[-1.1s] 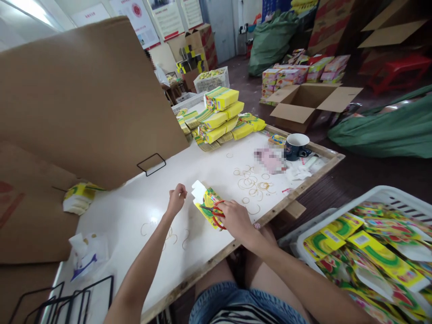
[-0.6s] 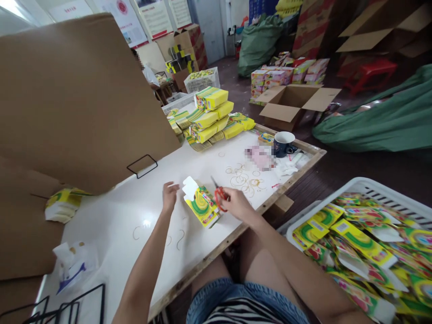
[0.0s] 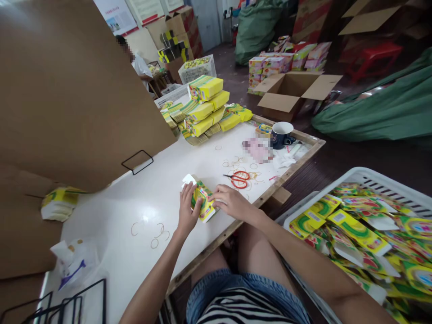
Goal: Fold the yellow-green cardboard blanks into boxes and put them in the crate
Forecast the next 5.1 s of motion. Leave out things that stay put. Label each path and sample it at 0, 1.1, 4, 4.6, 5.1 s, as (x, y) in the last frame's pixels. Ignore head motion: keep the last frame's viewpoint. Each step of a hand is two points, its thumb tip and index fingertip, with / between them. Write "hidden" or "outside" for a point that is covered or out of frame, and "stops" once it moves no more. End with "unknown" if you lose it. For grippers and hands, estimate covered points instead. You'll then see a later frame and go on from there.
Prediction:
yellow-green cardboard box blank: (201, 198) (201, 200) (232, 229) (245, 227) (259, 252)
left hand: (200, 198)/(197, 185) (201, 198)/(198, 185) (227, 224)/(234, 213) (245, 238)/(229, 204) (256, 251)/(241, 210)
right hand: (214, 202)/(210, 200) (208, 200)/(208, 201) (240, 225)/(237, 219) (255, 230)/(253, 209) (265, 227)/(257, 214)

